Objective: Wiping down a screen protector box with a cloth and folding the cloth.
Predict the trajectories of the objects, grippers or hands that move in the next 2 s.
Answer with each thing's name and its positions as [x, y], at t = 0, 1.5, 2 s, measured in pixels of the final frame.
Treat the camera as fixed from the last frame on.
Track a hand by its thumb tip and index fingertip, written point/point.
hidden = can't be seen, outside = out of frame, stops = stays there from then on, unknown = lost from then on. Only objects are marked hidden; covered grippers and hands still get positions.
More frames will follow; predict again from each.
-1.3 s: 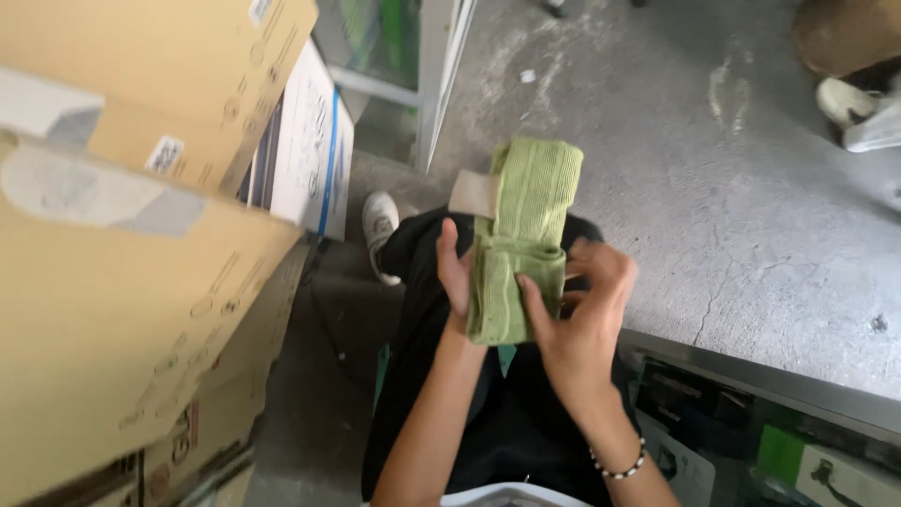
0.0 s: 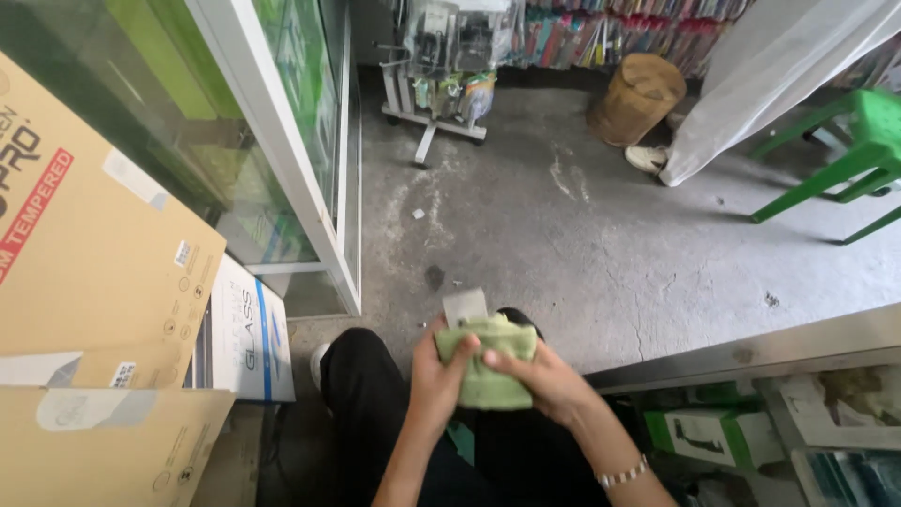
light green cloth: [487, 362] [549, 225] [456, 316]
left hand: [468, 333]/[463, 308] [426, 252]/[473, 201] [377, 255]/[459, 213]
right hand: [494, 344]/[489, 320] [564, 232]/[558, 217] [459, 351]/[451, 311]

